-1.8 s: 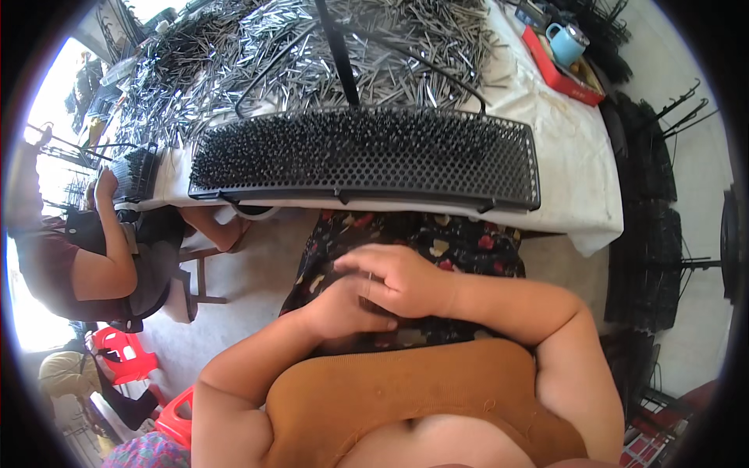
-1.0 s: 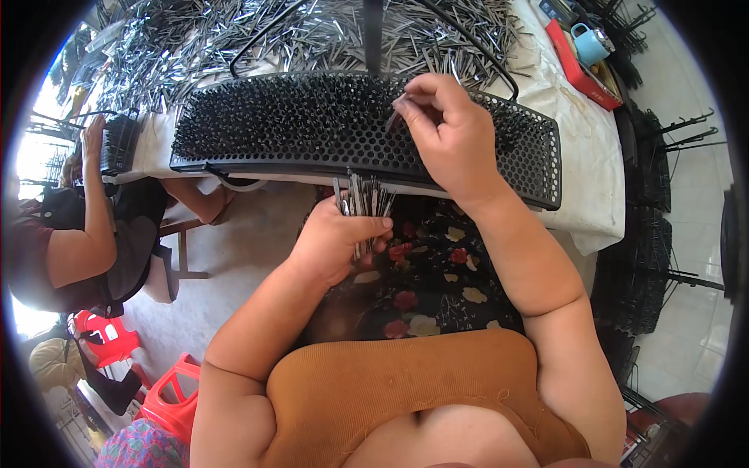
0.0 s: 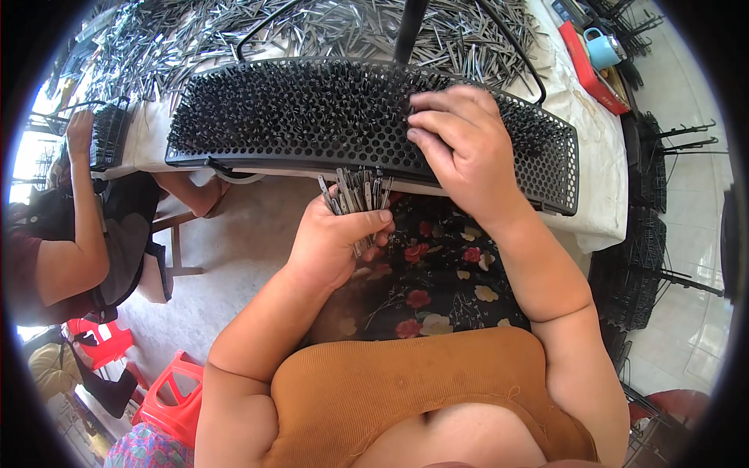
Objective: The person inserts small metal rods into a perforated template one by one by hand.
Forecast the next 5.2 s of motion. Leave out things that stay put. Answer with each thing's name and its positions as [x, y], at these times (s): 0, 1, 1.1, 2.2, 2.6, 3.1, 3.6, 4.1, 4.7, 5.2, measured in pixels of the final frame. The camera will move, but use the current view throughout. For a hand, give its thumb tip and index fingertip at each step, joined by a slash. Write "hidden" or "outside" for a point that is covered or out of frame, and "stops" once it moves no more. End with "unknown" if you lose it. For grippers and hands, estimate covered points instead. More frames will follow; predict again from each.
bundle of thin metal rods: [357, 200] [376, 195] [375, 194] [382, 193] [366, 196] [372, 204] [369, 203] [373, 204] [379, 206] [385, 203]
thin metal rod: hidden hidden hidden [424, 174] [443, 126] [457, 123] [454, 127] hidden hidden hidden
thin metal rod: hidden hidden hidden hidden hidden hidden hidden hidden [427, 202] [487, 133]
left hand: [387, 215]/[380, 205] [404, 211]/[401, 195] [403, 209]/[401, 193] [409, 208]/[402, 193] [393, 221]/[385, 210] [400, 220]/[395, 214] [397, 218]/[390, 211] [399, 221]/[391, 215] [412, 223]/[407, 211] [411, 220]/[407, 214]
right hand: [421, 131]/[421, 120] [423, 176]/[420, 154] [420, 182]/[415, 160] [431, 173]/[429, 147] [471, 118]/[475, 103] [476, 123]/[478, 118] [473, 127]/[474, 123] [449, 130]/[446, 114] [435, 200]/[428, 187] [504, 136]/[511, 133]

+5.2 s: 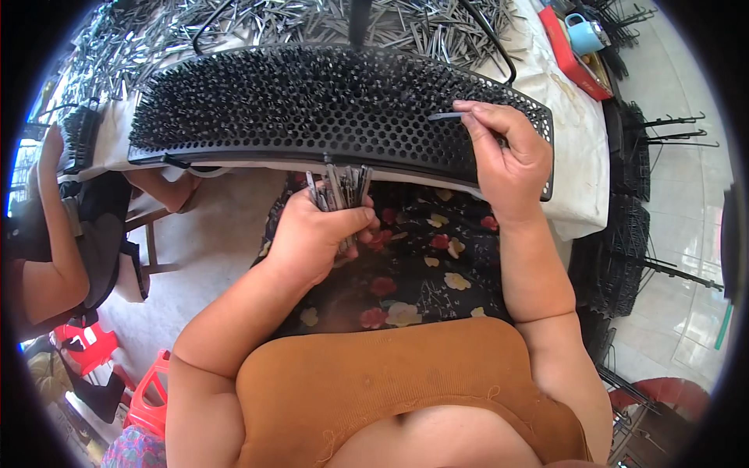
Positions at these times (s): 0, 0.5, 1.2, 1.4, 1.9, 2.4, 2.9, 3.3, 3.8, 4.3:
bundle of thin metal rods: [341, 194] [329, 196] [333, 199] [335, 197] [337, 201] [366, 207] [374, 194] [371, 195] [377, 195] [379, 204]
thin metal rod: hidden hidden hidden hidden hidden [402, 195] [463, 109] [451, 115] hidden hidden
left hand: [368, 211]/[364, 205] [360, 212]/[356, 204] [361, 216]/[358, 208] [363, 214]/[360, 207] [365, 220]/[360, 210] [402, 227]/[394, 220] [404, 212]/[401, 209] [401, 214]/[396, 210] [400, 216]/[399, 204] [409, 217]/[410, 203]
right hand: [466, 118]/[473, 114] [462, 125]/[467, 120] [436, 118]/[436, 106] [429, 125]/[425, 96] [531, 97]/[453, 70] [405, 207]/[405, 194] [461, 116]/[469, 96] [454, 115]/[457, 93] [457, 119]/[453, 88] [422, 201]/[416, 177]

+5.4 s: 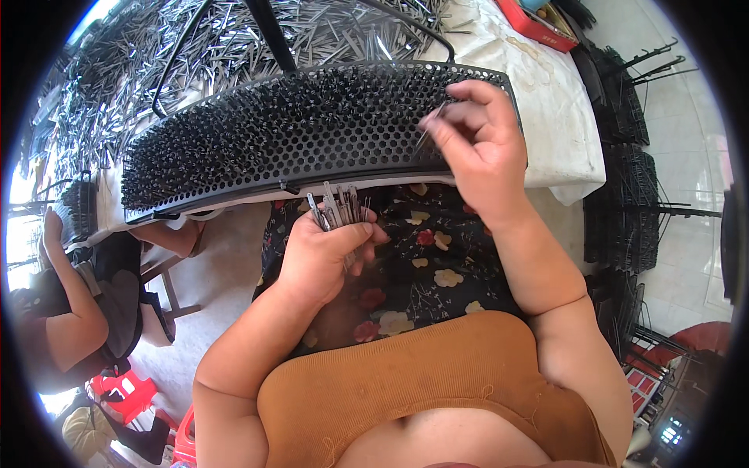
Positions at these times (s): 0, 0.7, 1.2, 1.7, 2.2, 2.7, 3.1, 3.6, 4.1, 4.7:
bundle of thin metal rods: [341, 211] [343, 215] [342, 215] [343, 216] [343, 217] [355, 219] [350, 218] [348, 218] [344, 216] [330, 211]
thin metal rod: [428, 129] [424, 109] [424, 111] [422, 114] hidden hidden hidden hidden hidden hidden
right hand: [432, 123]/[447, 98] [432, 109]/[440, 98] [433, 110]/[443, 97] [433, 108]/[440, 96] [387, 217]/[388, 202] [452, 111]/[463, 103] [410, 186]/[416, 163] [469, 109]/[486, 95] [458, 116]/[470, 101] [366, 216]/[356, 187]

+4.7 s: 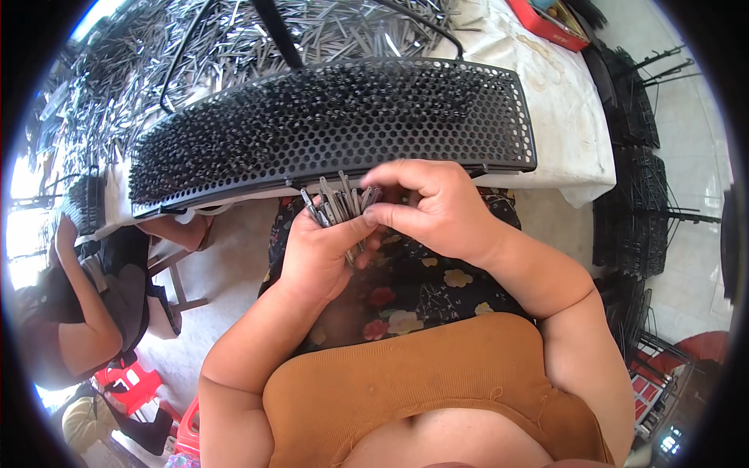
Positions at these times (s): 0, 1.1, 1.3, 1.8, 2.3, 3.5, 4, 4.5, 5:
bundle of thin metal rods: [339, 207] [292, 207] [293, 205] [295, 204] [297, 204] [297, 214] [294, 214] [299, 209] [304, 210]
thin metal rod: [369, 199] [295, 117] [296, 123] [296, 128] hidden hidden hidden hidden hidden
few thin metal rods: hidden hidden hidden hidden hidden [328, 177] [327, 192] [347, 152] [334, 112]
left hand: [372, 215]/[369, 203] [324, 209]/[323, 208] [325, 208]/[322, 207] [326, 209]/[323, 206] [328, 208]/[325, 208] [328, 212]/[334, 197] [328, 212]/[333, 196] [334, 215]/[333, 210] [335, 216]/[336, 216]
right hand: [376, 213]/[366, 184] [303, 116]/[297, 100] [305, 114]/[298, 99] [306, 121]/[297, 106] [304, 121]/[294, 101] [322, 193]/[321, 179] [328, 194]/[312, 175] [347, 141]/[342, 115] [342, 114]/[335, 97]

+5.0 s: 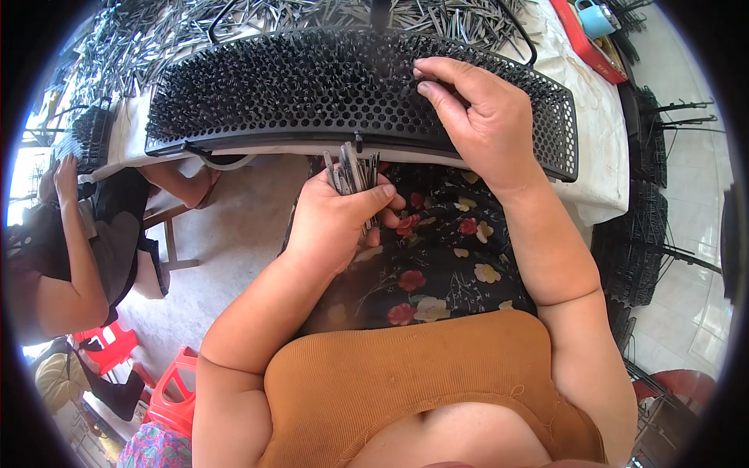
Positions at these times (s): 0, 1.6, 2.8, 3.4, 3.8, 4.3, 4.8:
bundle of thin metal rods: [353, 174] [359, 183] [373, 176] [379, 191] [394, 187] [391, 181] [389, 177]
thin metal rod: hidden hidden hidden hidden [450, 170] [475, 107] [472, 102]
left hand: [388, 186]/[387, 186] [392, 195]/[387, 193] [402, 188]/[400, 187] [414, 203]/[417, 207] [423, 203]/[422, 201] [419, 194]/[418, 200] [419, 193]/[416, 198]
right hand: [426, 85]/[425, 66] [433, 96]/[424, 78] [444, 98]/[435, 74] [418, 200]/[412, 184] [459, 153]/[453, 147] [486, 104]/[494, 95] [486, 101]/[491, 92]

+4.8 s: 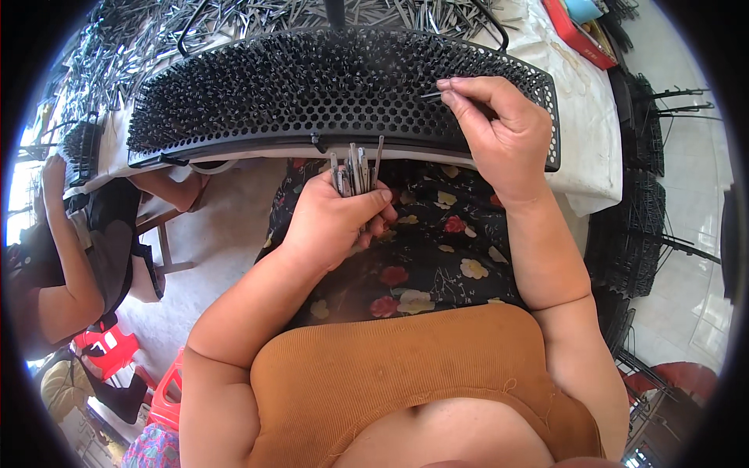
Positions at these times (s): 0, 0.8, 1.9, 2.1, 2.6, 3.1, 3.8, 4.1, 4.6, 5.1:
bundle of thin metal rods: [356, 175] [362, 186] [384, 240] [393, 242] [413, 246] [430, 250] [396, 202] [440, 208] [424, 198] [398, 185]
thin metal rod: [434, 94] [458, 84] hidden hidden hidden hidden hidden hidden hidden hidden
thin metal rod: hidden hidden hidden hidden hidden hidden hidden hidden [472, 172] [445, 170]
left hand: [386, 190]/[384, 196] [395, 208]/[389, 195] [412, 254]/[430, 226] [421, 245]/[429, 221] [427, 268]/[435, 249] [434, 279]/[448, 262] [424, 215]/[415, 216] [469, 220]/[454, 222] [455, 205]/[452, 202] [433, 194]/[432, 186]
right hand: [450, 91]/[453, 81] [464, 90]/[474, 79] [361, 223]/[335, 184] [357, 218]/[333, 169] [364, 268]/[341, 215] [388, 307]/[380, 223] [419, 202]/[411, 190] [456, 210]/[447, 200] [469, 178]/[467, 154] [452, 169]/[445, 151]

